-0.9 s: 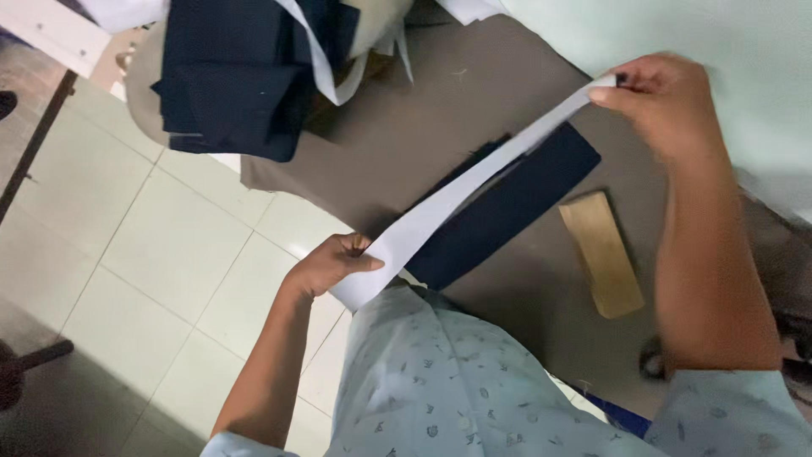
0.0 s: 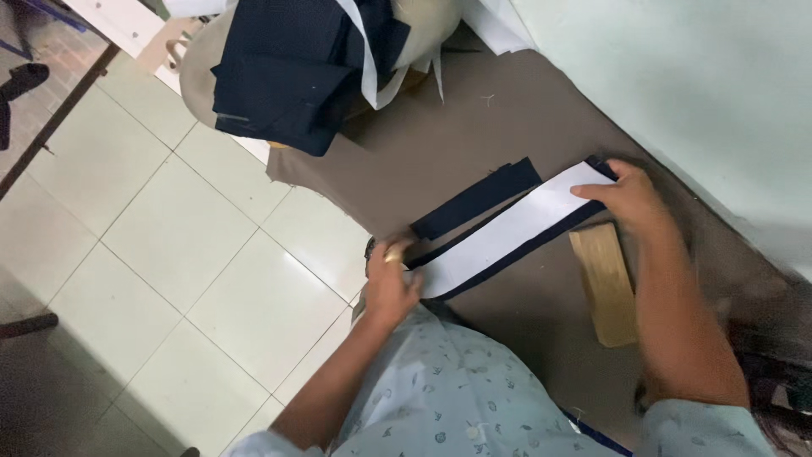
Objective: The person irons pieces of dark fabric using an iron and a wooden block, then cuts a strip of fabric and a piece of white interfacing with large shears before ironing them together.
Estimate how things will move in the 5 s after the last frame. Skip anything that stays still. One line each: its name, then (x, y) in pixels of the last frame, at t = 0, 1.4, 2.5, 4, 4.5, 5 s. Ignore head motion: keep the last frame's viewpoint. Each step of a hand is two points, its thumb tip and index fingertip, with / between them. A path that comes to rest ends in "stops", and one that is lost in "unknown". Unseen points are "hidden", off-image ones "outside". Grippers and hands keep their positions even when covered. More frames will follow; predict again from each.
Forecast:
white interfacing strip: (510, 230) (447, 180) (430, 156) stops
wide dark fabric band: (527, 246) (407, 178) (395, 135) stops
small dark fabric piece: (282, 95) (282, 95) (384, 118) (456, 237) (356, 145) (356, 145)
left hand: (419, 274)/(411, 237) (379, 219)/(366, 204) (357, 149)/(349, 130) (432, 246)/(412, 251) (279, 86)/(249, 75) (258, 33)/(265, 30)
right hand: (575, 192)/(606, 170) (452, 140)/(463, 134) (452, 110)/(460, 96) (508, 237)/(513, 211) (433, 148)/(437, 131) (291, 61)/(299, 58)

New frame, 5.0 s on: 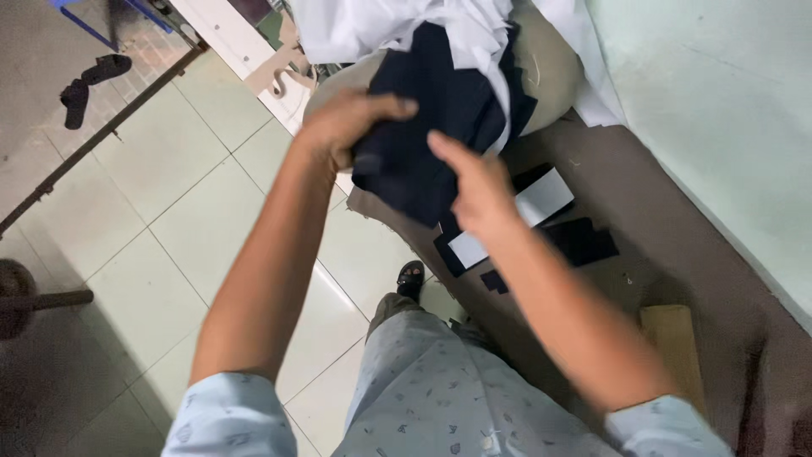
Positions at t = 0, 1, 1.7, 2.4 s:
narrow dark fabric strip: (497, 279) (565, 278) (494, 273) hidden
small dark fabric piece: (574, 241) (567, 249) (561, 242) (630, 288)
stack of dark fabric panels: (425, 127) (743, 360) (605, 332) (613, 351)
left hand: (413, 108)/(412, 102) (528, 271)/(534, 281) (542, 266)/(541, 252) (634, 339)/(598, 293)
right hand: (434, 134)/(434, 127) (766, 370)/(775, 332) (593, 358)/(614, 354) (591, 352)/(601, 348)

